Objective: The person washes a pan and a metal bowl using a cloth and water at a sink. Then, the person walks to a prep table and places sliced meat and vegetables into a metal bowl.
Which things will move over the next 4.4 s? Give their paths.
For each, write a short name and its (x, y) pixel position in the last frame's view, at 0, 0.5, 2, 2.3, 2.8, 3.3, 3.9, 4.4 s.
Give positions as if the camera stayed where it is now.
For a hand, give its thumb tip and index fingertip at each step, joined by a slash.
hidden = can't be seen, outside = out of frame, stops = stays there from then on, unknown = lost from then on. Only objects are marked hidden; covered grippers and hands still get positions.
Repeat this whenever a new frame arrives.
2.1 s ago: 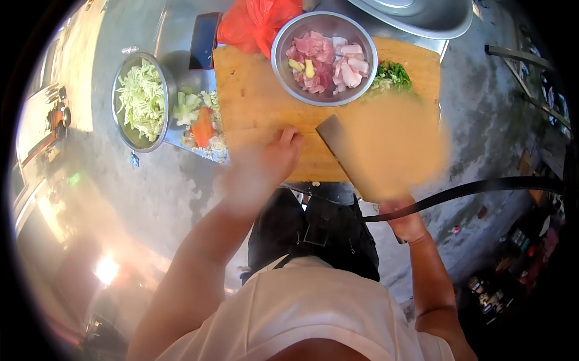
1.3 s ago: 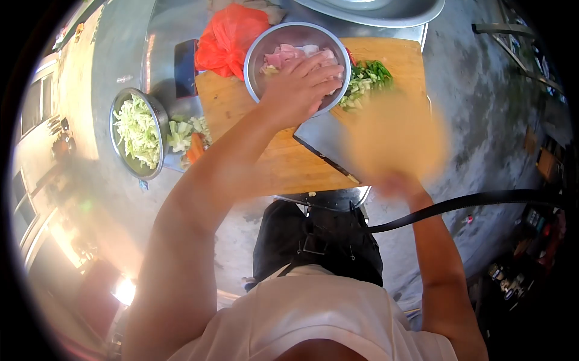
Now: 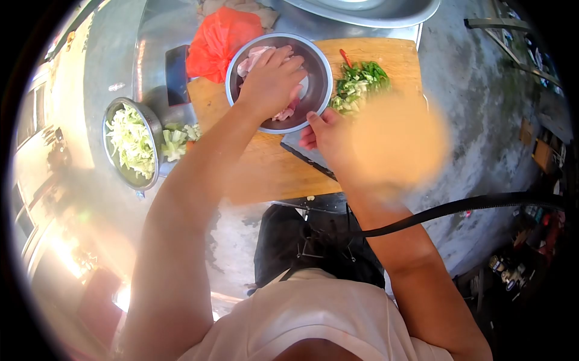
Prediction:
cleaver: (309, 153) (327, 155) (427, 139) (411, 115) (385, 125) (337, 118) (339, 106) (355, 103)
chopped green peppers and garlic: (359, 85) (359, 85) (359, 85) (376, 98) (376, 96) (323, 86) (299, 76) (299, 87)
left hand: (295, 81)/(300, 64) (298, 98)/(309, 84) (364, 102)/(367, 78) (381, 96)/(379, 72) (383, 105)/(378, 79) (301, 72)/(297, 56) (286, 67)/(287, 54) (314, 114)/(296, 70)
right hand: (311, 110)/(309, 119) (349, 154)/(356, 139) (410, 185)/(408, 187) (410, 157)/(407, 160) (375, 173)/(373, 176) (350, 180)/(349, 173) (349, 192)/(355, 170) (356, 174)/(355, 159)

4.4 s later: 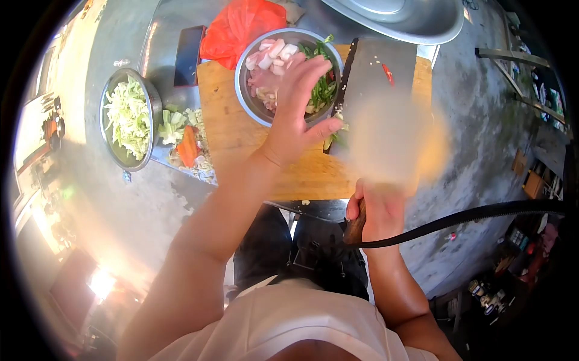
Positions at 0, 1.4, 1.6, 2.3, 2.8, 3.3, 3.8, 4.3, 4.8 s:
cleaver: (378, 106) (402, 139) (400, 144) (354, 155) (363, 171) (388, 162) (382, 121) (383, 108) (391, 127)
red plastic bag: (240, 31) (240, 31) (240, 31) (240, 31) (240, 31) (240, 31) (240, 31) (221, 13) outside
left hand: (336, 110)/(323, 64) (315, 65)/(322, 54) (319, 123)/(329, 110) (326, 134)/(322, 117) (337, 140)/(342, 127) (264, 117)/(248, 93) (223, 48)/(228, 18) (181, 8)/outside outside
right hand: (369, 179)/(367, 164) (394, 215)/(395, 202) (392, 215)/(394, 202) (364, 213)/(362, 215) (374, 235)/(377, 236) (389, 214)/(393, 207) (389, 174)/(391, 171) (385, 167)/(386, 165) (386, 167)/(390, 166)

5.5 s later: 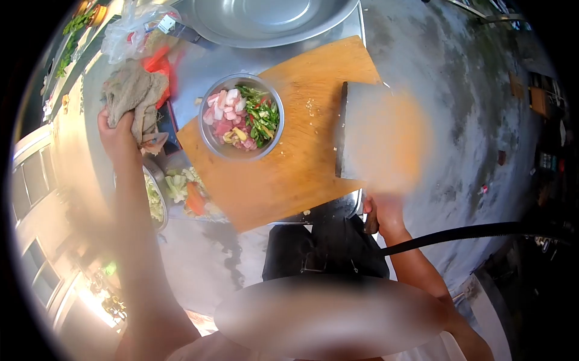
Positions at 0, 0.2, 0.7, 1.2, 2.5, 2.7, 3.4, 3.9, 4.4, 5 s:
cleaver: (369, 134) (377, 148) (409, 236) (376, 199) (407, 205) (416, 213) (455, 190) (422, 158) (417, 143) (353, 114)
beige striped cloth: (136, 99) (291, 173) (405, 149) (423, 255) (317, 105) (357, 67) (353, 159) (230, 242) (312, 177) (279, 188)
left hand: (135, 109)/(122, 102) (281, 204)/(271, 180) (410, 154)/(413, 143) (415, 275)/(432, 271) (333, 102)/(304, 100) (374, 92)/(358, 76) (323, 187)/(341, 178) (227, 267)/(220, 253) (298, 210)/(298, 195) (233, 154)/(227, 143)
right hand: (370, 185)/(373, 178) (377, 206)/(379, 198) (388, 305)/(393, 295) (390, 297)/(391, 282) (424, 270)/(426, 246) (425, 271)/(429, 247) (439, 258)/(455, 228) (423, 246)/(431, 206) (417, 221)/(418, 186) (363, 176)/(349, 149)

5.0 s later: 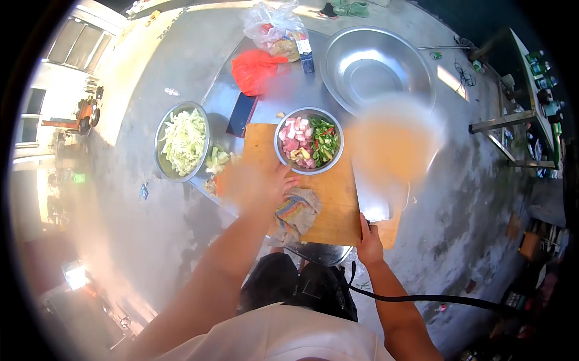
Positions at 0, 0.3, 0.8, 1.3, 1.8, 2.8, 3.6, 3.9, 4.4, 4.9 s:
small metal bowl: (309, 141) (309, 140) (315, 173) (333, 196) (350, 233) (327, 294) (336, 281) (332, 268) (323, 245) (301, 247)
sliced raw pork: (297, 141) (297, 140) (302, 170) (313, 194) (339, 220) (328, 282) (336, 267) (329, 254) (315, 228) (287, 237)
chopped green peppers and garlic: (324, 142) (324, 142) (332, 183) (349, 208) (360, 246) (329, 305) (338, 292) (337, 280) (332, 261) (305, 269)
red plastic bag: (256, 71) (256, 71) (256, 71) (256, 71) (256, 71) (255, 74) (279, 79) (269, 78) stops
left hand: (286, 167)/(284, 158) (296, 160)/(295, 154) (291, 189)/(292, 183) (248, 220)/(246, 203) (180, 178)/(181, 177) (254, 71)/(262, 63) (278, 75)/(278, 72) (254, 121)/(262, 106) (172, 205)/(181, 201) (172, 192)/(176, 189)
right hand: (363, 235)/(364, 211) (358, 235)/(358, 211) (330, 207)/(333, 193) (338, 226)/(342, 213) (330, 266)/(335, 255) (303, 309)/(313, 303) (308, 297)/(318, 287) (305, 289)/(316, 279) (294, 276)/(307, 262) (280, 277)/(288, 265)

